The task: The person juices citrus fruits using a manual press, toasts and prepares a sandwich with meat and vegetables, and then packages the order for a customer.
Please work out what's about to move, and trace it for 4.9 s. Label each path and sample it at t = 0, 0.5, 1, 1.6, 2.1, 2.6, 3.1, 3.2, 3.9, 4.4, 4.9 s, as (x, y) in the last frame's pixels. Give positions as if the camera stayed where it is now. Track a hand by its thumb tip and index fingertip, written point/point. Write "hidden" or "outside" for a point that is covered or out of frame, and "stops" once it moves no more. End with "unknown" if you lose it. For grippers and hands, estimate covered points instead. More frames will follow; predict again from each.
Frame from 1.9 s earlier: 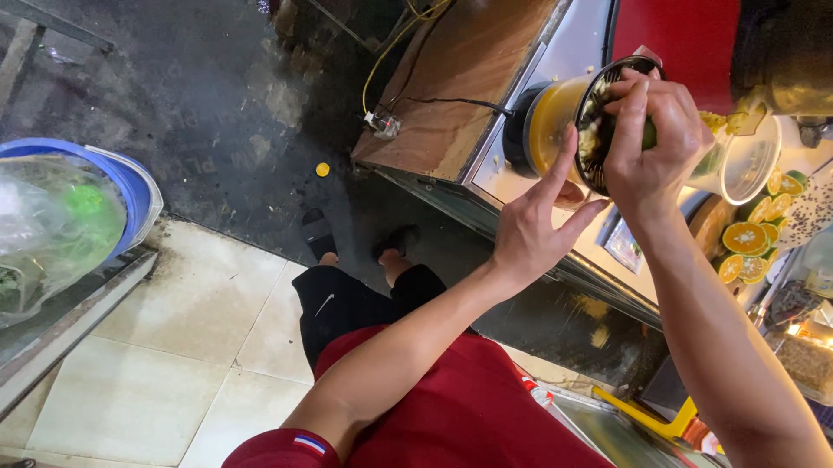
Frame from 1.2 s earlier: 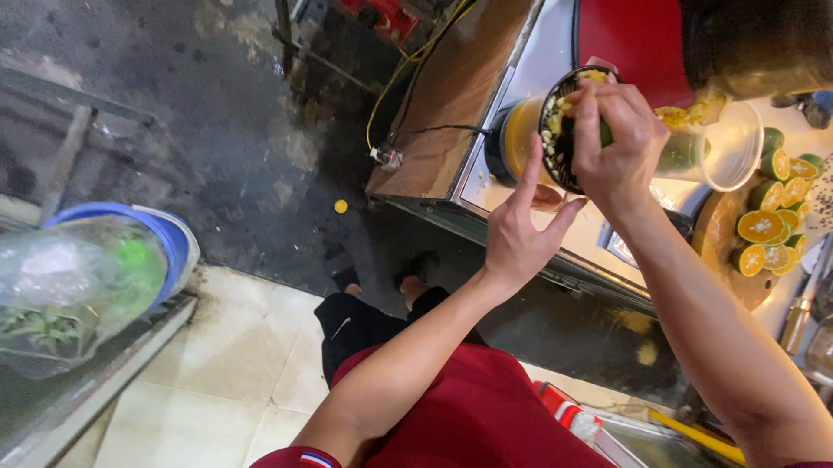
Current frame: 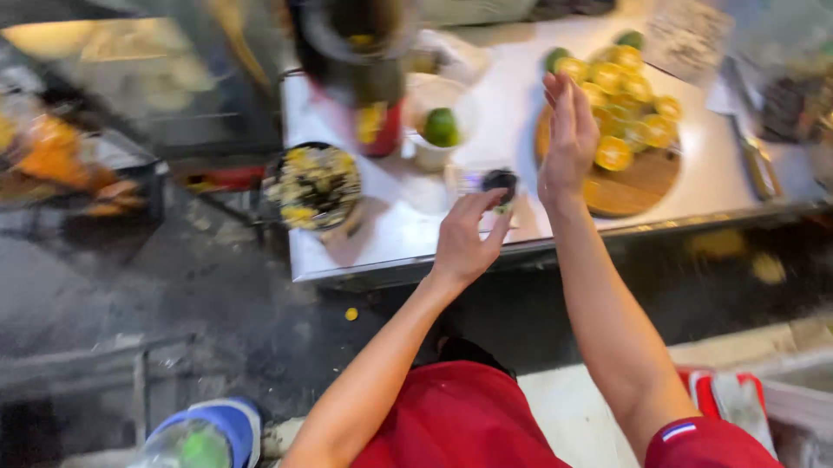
green orange half: (613, 153) (613, 159) (360, 153) (309, 176) (317, 173) (308, 179) (312, 180) (316, 177) (327, 176) (333, 148) (440, 105)
left hand: (510, 217)/(501, 190) (627, 176)/(607, 120) (359, 235)/(289, 234) (342, 236)/(276, 226) (340, 238)/(272, 227) (340, 239)/(270, 229) (342, 240)/(275, 227) (340, 239)/(278, 225) (295, 235)/(260, 220) (299, 232)/(246, 212) (375, 226)/(352, 201)
right hand: (566, 97)/(559, 75) (667, 179)/(658, 171) (339, 149)/(336, 143) (252, 188)/(265, 184) (261, 173)/(273, 181) (247, 181)/(265, 193) (247, 182)/(263, 191) (255, 180)/(269, 191) (262, 177)/(271, 190) (291, 126)/(287, 149) (459, 73)/(434, 70)

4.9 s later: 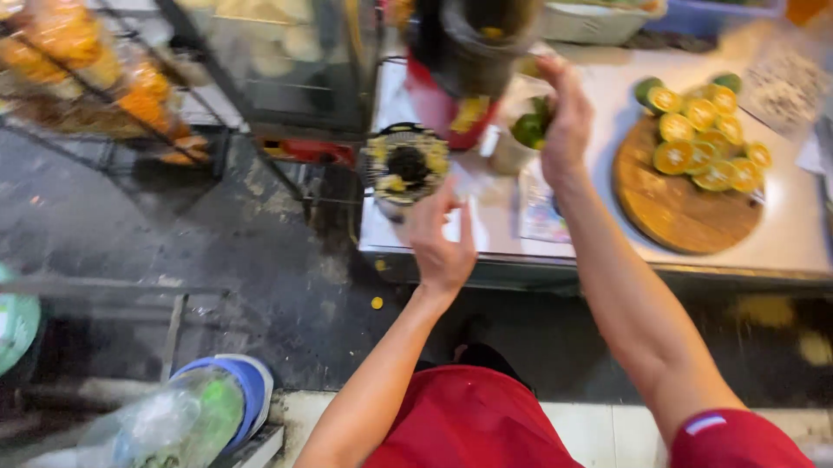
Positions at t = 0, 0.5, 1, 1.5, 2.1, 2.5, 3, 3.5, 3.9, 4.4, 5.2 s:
green orange half: (543, 109) (525, 132) stops
green orange half: (672, 157) (657, 155) (561, 174) (401, 160) (408, 161) (408, 158) (411, 162) (414, 159) (419, 161) (432, 125) (533, 128)
left hand: (469, 209)/(454, 181) (676, 180)/(685, 135) (569, 202)/(543, 142) (424, 216)/(355, 191) (426, 215)/(363, 188) (427, 216)/(364, 186) (426, 217)/(361, 189) (424, 216)/(359, 188) (424, 217)/(358, 184) (424, 217)/(357, 181) (671, 153)/(679, 110)
right hand: (583, 78)/(556, 72) (754, 203)/(738, 187) (589, 141)/(565, 143) (364, 167)/(375, 156) (371, 153)/(378, 156) (369, 150)/(375, 153) (369, 154)/(374, 157) (365, 143)/(372, 155) (372, 145)/(376, 156) (415, 100)/(406, 113) (748, 190)/(751, 177)

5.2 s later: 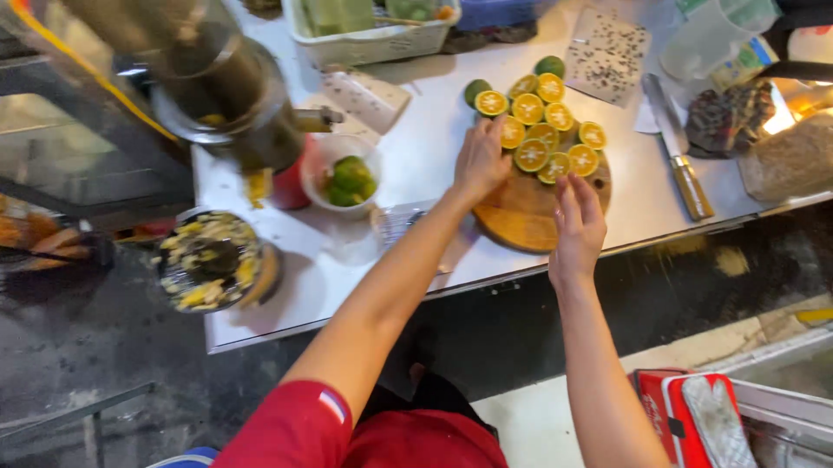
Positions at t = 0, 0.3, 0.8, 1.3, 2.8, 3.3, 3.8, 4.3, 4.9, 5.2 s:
green orange half: (509, 133) (511, 138) (241, 230) (202, 253) (200, 252) (207, 248) (213, 244) (213, 245) (214, 245) (223, 236)
left hand: (508, 155)/(501, 113) (515, 162)/(507, 100) (254, 326)/(183, 325) (247, 308)/(168, 308) (233, 336)/(199, 317) (185, 330)/(164, 314) (216, 306)/(186, 292) (180, 321)/(163, 291) (203, 348)/(197, 317) (190, 334)/(168, 313)
right hand: (568, 190)/(572, 173) (569, 182)/(563, 169) (194, 239)/(196, 233) (150, 277)/(159, 269) (143, 263)/(166, 270) (146, 260)/(171, 269) (158, 261)/(178, 267) (152, 261)/(177, 268) (150, 260)/(172, 269) (145, 257)/(173, 263)

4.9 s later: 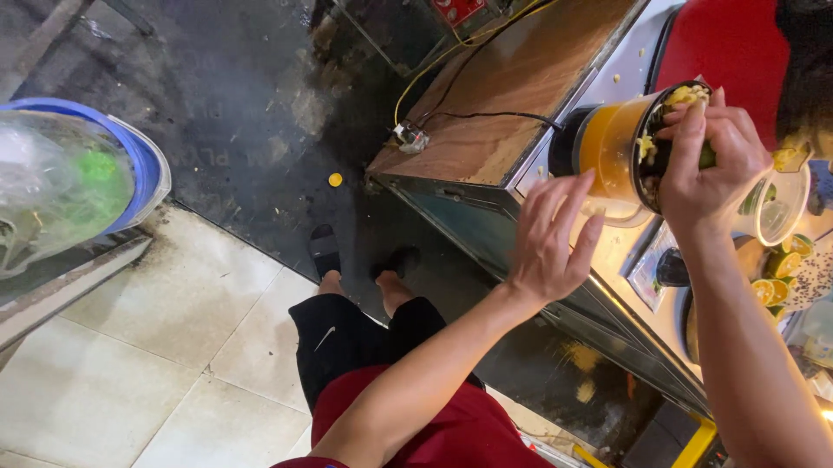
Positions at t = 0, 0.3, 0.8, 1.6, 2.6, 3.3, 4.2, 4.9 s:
green orange half: (704, 153) (710, 151) (796, 162) (766, 190) stops
green orange half: (763, 292) (763, 292) (763, 292) (767, 297) (716, 154) (704, 152) (716, 153) (698, 147)
left hand: (599, 221)/(586, 173) (638, 212)/(613, 157) (659, 196)/(649, 137) (757, 314)/(802, 289) (664, 225)/(630, 148) (656, 226)/(620, 145) (658, 227)/(624, 147) (660, 225)/(629, 144)
right hand: (703, 114)/(669, 130) (717, 111)/(686, 132) outside (801, 378)/(796, 365) (700, 137)/(719, 137) (703, 110)/(686, 125) (720, 105)/(686, 122) (714, 107)/(702, 116)

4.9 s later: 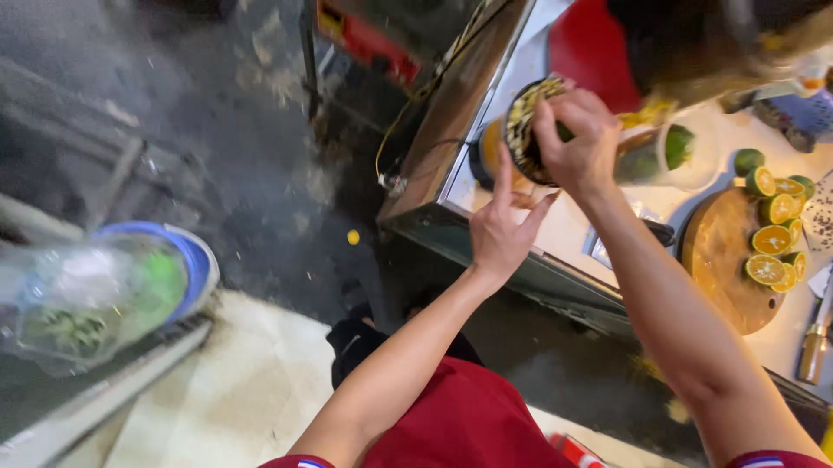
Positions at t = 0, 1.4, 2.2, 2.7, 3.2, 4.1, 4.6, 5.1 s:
green orange half: (564, 131) (672, 147) stops
green orange half: (761, 182) (772, 194) (560, 126) (565, 121) (568, 127) (573, 126) (572, 128) (595, 110)
left hand: (555, 200)/(500, 144) (787, 219)/(811, 163) (559, 205)/(502, 152) (553, 193)/(496, 138) (551, 195)/(495, 141) (553, 195)/(496, 140) (548, 194)/(494, 137) (557, 194)/(499, 138)
right hand: (546, 100)/(545, 109) (802, 293)/(791, 275) (535, 123)/(559, 106) (530, 100)/(538, 99) (536, 95)/(529, 109) (538, 96)/(528, 110) (538, 94)/(530, 110) (584, 80)/(564, 90)

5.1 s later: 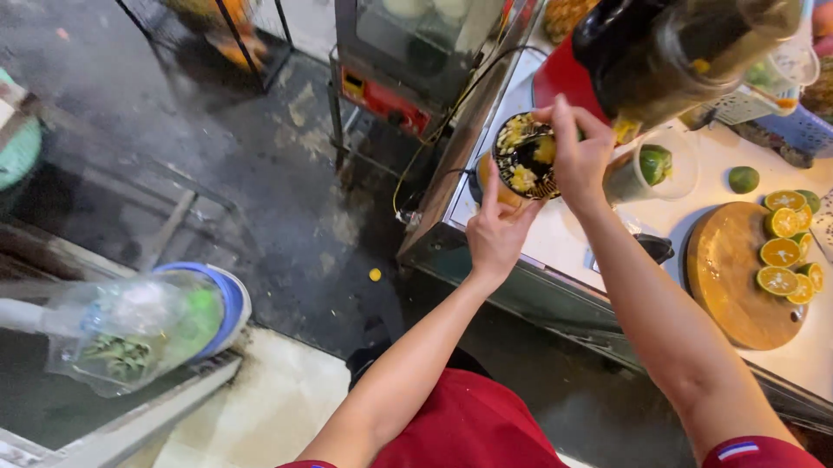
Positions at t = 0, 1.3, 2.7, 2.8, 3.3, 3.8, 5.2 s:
black juicer strainer with reamer: (530, 156) (530, 156) (534, 154) (532, 151) (544, 134) (169, 269) (52, 341)
green orange half: (573, 134) (639, 165) (639, 165) (639, 165) hidden hidden hidden
clump of orange pulp: (523, 178) (674, 146) (694, 159) (694, 159) hidden hidden hidden
left hand: (542, 203)/(488, 160) (691, 153)/(693, 131) (494, 159)/(487, 137) (495, 159)/(485, 134) (500, 147)/(489, 120) (159, 319)/(138, 304) (51, 364)/(39, 359)
right hand: (552, 107)/(538, 117) (711, 151)/(705, 140) (573, 169)/(570, 142) (572, 167)/(573, 140) (577, 160)/(575, 138) (204, 264)/(178, 222) (82, 343)/(19, 341)

